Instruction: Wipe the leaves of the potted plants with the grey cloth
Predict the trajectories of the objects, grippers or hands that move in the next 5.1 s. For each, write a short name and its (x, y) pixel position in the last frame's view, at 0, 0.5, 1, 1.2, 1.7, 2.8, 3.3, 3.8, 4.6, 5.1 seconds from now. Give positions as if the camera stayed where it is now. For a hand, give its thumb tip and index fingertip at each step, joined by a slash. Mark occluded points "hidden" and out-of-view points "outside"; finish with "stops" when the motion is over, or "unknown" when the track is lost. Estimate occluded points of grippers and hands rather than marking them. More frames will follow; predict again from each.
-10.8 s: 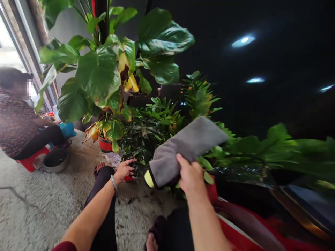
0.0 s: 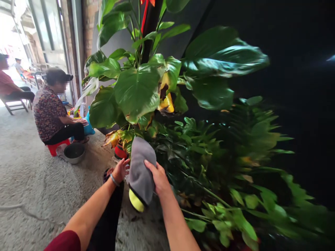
grey cloth with yellow underside: (141, 172) (140, 167) (147, 184) (149, 177) (182, 197) hidden outside outside outside outside
right hand: (143, 162)/(142, 162) (139, 162)/(137, 159) (146, 175)/(143, 171) (149, 172)/(147, 170) (185, 187)/(182, 187) unknown

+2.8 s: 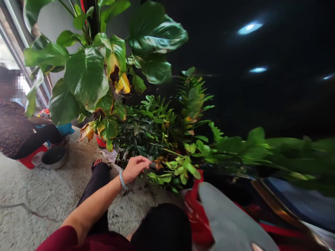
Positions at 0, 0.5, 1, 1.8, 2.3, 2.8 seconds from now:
grey cloth with yellow underside: hidden (180, 197) (202, 190) (177, 217) (167, 214) (148, 177)
left hand: (149, 164)/(150, 164) (165, 178)/(168, 173) (150, 184)/(158, 176) (149, 182)/(154, 174) (147, 184)/(153, 175) (126, 161)/(127, 157)

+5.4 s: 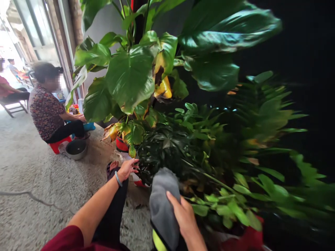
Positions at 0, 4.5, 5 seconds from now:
grey cloth with yellow underside: (164, 208) (128, 147) (134, 149)
right hand: (169, 190)/(168, 192) (129, 140)/(129, 140) (133, 139)/(133, 140)

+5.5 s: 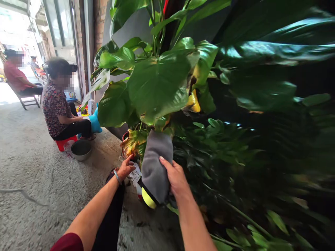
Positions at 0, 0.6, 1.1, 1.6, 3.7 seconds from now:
grey cloth with yellow underside: (156, 168) (168, 187) (196, 219) hidden outside
left hand: (136, 168)/(133, 156) (152, 186)/(153, 175) (163, 190)/(164, 183) (160, 183)/(159, 183) (172, 213)/(169, 208)
right hand: (158, 160)/(156, 162) (170, 181)/(167, 182) (198, 210)/(195, 211) unknown

